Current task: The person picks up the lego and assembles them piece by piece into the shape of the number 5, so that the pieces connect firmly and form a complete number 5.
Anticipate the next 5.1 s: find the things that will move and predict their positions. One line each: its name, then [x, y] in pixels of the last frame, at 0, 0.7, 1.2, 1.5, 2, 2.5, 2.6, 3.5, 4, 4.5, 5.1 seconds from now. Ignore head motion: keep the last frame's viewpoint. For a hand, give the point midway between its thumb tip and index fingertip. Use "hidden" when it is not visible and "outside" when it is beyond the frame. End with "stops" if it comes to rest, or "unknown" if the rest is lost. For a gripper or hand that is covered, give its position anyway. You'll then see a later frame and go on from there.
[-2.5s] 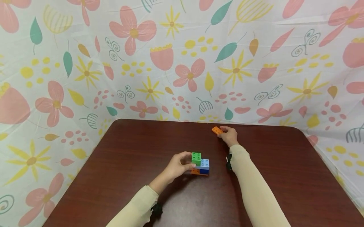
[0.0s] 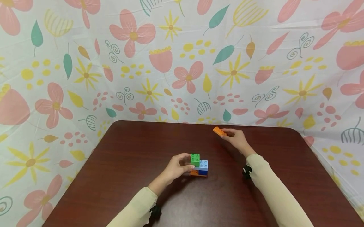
flat orange lego plate: [220, 132] [216, 135] [210, 140] [207, 144] [202, 150] [201, 154] stops
right hand: [227, 132] [224, 136] [218, 142] [215, 145] [210, 152] [208, 156] [208, 156] [207, 160] stops

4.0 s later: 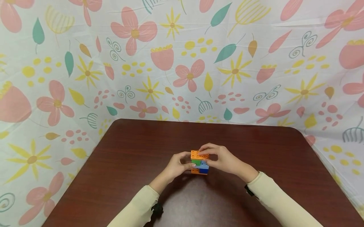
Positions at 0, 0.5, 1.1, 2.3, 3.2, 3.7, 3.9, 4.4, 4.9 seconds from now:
flat orange lego plate: [200, 155] [200, 155] [200, 155] [201, 156] [201, 155] [201, 155] [201, 153] [201, 148] [204, 144]
green, blue and orange lego stack: [200, 166] [200, 166] [200, 166] [200, 166] [200, 166] [200, 166] [200, 165] [199, 163] [202, 160]
left hand: [201, 160] [202, 160] [202, 160] [199, 158] [200, 154] [200, 154] [200, 153] [200, 147] [203, 143]
right hand: [207, 159] [208, 159] [206, 159] [220, 149] [212, 163] [213, 163] [213, 163] [213, 160] [216, 157]

